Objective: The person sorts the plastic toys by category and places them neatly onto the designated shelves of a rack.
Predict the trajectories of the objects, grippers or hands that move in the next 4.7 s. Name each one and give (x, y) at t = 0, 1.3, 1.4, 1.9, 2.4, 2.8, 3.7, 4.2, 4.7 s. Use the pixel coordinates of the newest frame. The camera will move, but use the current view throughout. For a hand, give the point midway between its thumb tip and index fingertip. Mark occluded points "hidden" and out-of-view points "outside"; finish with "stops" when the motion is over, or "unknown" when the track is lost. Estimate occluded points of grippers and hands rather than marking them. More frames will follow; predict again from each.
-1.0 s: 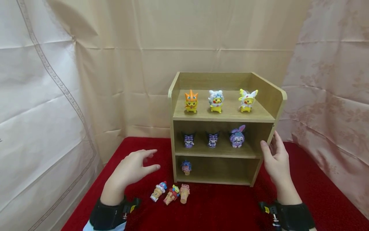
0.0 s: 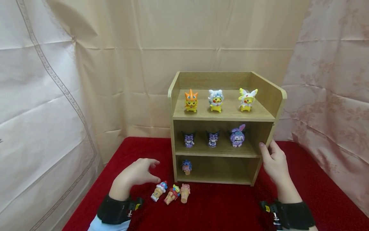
blue and white ice cream cone toy: (160, 191) (160, 191) (160, 191) (159, 191) (159, 190) (161, 185) (166, 183) (173, 177) (181, 172)
left hand: (161, 172) (165, 187) (165, 187) (166, 188) (165, 187) (167, 181) (172, 178) (178, 174) (185, 170)

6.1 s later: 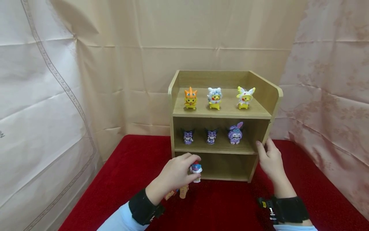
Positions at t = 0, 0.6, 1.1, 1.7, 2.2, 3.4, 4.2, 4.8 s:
blue and white ice cream cone toy: (197, 172) (201, 172) (203, 171) (204, 168) (203, 167) (201, 166) stops
left hand: (201, 169) (205, 169) (205, 168) (206, 167) (206, 164) (202, 164) (204, 159) (202, 167)

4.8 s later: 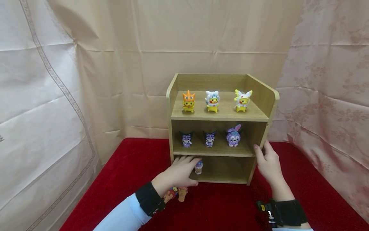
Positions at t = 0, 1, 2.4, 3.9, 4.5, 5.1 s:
green alien red ice cream cone toy: (171, 194) (171, 194) (171, 194) (172, 192) (171, 191) (174, 185)
left hand: (201, 170) (181, 168) (176, 186) (177, 193) (176, 191) (179, 184)

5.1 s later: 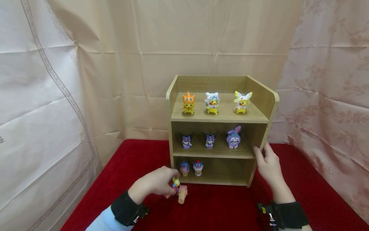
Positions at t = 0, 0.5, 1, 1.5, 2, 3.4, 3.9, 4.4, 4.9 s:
green alien red ice cream cone toy: (174, 187) (178, 183) (182, 179) (189, 179) (197, 179) (213, 174) (215, 172) (216, 169) (216, 168)
left hand: (178, 185) (182, 182) (186, 178) (192, 179) (201, 178) (215, 172) (217, 171) (218, 169) (219, 166)

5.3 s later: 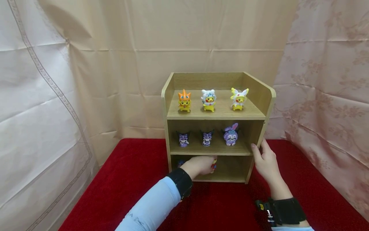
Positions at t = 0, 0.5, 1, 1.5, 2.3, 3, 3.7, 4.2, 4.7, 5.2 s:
left hand: (216, 164) (216, 165) (216, 165) (216, 164) (208, 169) (196, 172) (186, 180) (181, 188) (182, 190) (183, 191)

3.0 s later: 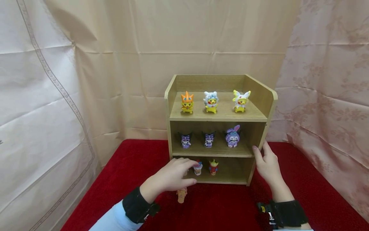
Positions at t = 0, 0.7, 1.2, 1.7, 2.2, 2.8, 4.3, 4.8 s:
pink ice cream cone toy: (182, 195) (182, 195) (182, 195) (182, 195) (182, 195) (183, 195) (208, 187) (223, 185)
left hand: (198, 173) (188, 181) (183, 189) (184, 191) (185, 192) (186, 193) (211, 184) (225, 182)

